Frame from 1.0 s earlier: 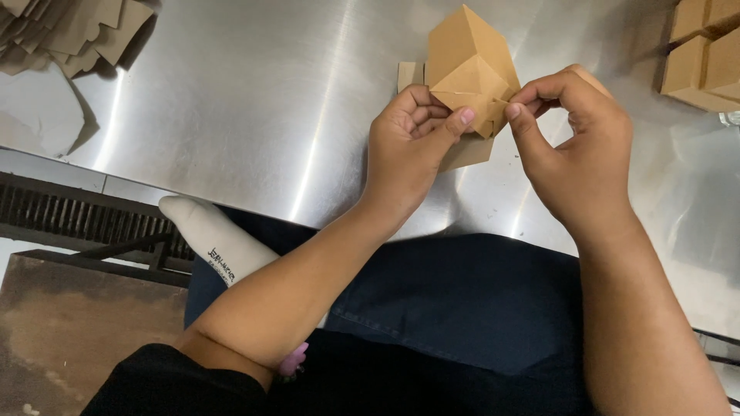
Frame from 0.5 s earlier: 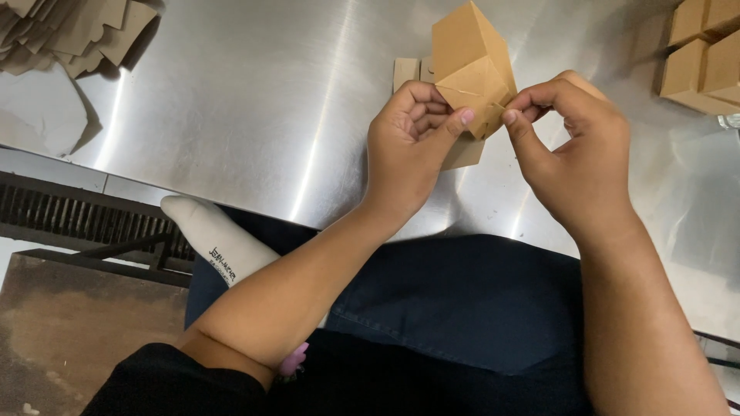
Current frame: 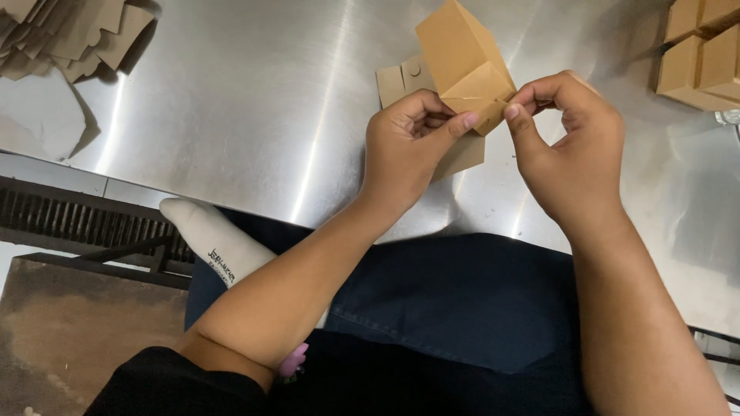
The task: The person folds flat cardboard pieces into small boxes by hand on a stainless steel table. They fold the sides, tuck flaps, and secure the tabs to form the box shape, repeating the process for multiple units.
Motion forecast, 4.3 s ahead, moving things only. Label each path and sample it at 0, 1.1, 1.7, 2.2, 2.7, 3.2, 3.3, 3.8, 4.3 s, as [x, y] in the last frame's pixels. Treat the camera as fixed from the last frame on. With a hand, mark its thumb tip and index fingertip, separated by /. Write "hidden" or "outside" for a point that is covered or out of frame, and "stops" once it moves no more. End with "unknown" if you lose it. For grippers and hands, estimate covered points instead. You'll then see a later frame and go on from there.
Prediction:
brown cardboard box: [465, 75] [463, 88] [495, 98] [491, 104] [486, 81] [467, 90] [460, 89] [458, 81] [493, 96]
left hand: [476, 118]/[465, 120] [494, 147]/[491, 124] [470, 113]/[491, 115] [430, 77]/[474, 87] [438, 82]/[441, 50] [468, 110]/[433, 50] [458, 95]/[426, 51] [456, 105]/[422, 39] [461, 135]/[457, 122]
right hand: [513, 104]/[515, 108] [482, 123]/[509, 118] [574, 51]/[532, 69] [565, 60]/[531, 71] [486, 118]/[546, 72] [470, 137]/[502, 90] [468, 142]/[508, 88] [482, 136]/[489, 121] [517, 126]/[510, 129]

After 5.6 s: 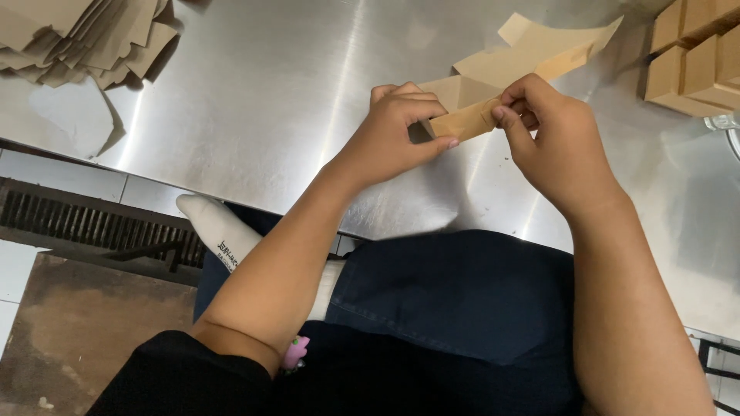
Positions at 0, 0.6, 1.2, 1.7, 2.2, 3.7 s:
brown cardboard box: [476, 102] [471, 98] [462, 91] [455, 90] [442, 84] [447, 96]
left hand: [458, 144]/[448, 136] [450, 115]/[441, 136] [453, 118]/[448, 138] [446, 102]/[440, 125] [444, 101]/[442, 113] [465, 123]/[472, 95]
right hand: [503, 111]/[503, 113] [487, 113]/[491, 119] [484, 124]/[485, 132] [480, 117]/[484, 91] [485, 109]/[475, 108] [471, 119]/[460, 114]

